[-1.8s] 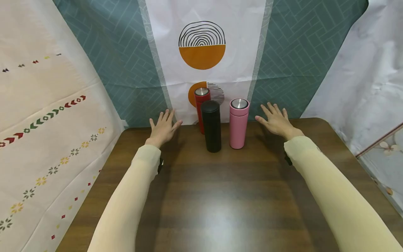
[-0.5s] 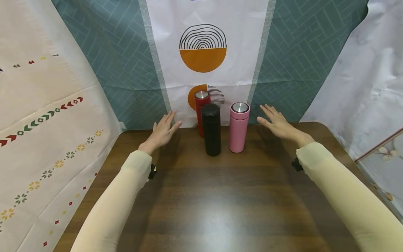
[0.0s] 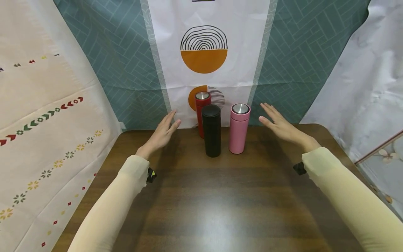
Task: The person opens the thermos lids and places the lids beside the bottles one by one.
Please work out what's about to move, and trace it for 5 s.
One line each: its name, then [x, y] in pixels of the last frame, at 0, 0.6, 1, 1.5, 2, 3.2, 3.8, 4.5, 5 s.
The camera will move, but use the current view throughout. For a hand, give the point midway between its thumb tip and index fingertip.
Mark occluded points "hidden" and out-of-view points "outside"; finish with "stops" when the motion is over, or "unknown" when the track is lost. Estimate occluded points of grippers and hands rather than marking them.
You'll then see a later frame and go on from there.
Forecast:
left hand: [175, 115] [177, 115] [182, 115] [185, 117] [188, 119] [195, 124] [197, 125] [202, 128] [203, 127]

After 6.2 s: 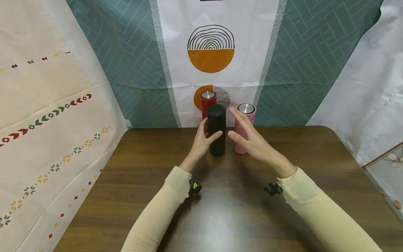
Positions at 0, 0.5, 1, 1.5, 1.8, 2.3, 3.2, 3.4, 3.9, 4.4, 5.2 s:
black thermos: [217, 130] [217, 130] [217, 130] [217, 131] [216, 131] [217, 135] [222, 144] [223, 145] [226, 148] stops
left hand: [212, 124] [215, 125] [217, 126] [216, 125] [216, 126] [217, 130] [223, 139] [224, 141] [227, 145] [229, 144] [231, 143]
right hand: [228, 121] [227, 120] [226, 120] [225, 117] [226, 116] [227, 116] [226, 121] [224, 124] [223, 131] stops

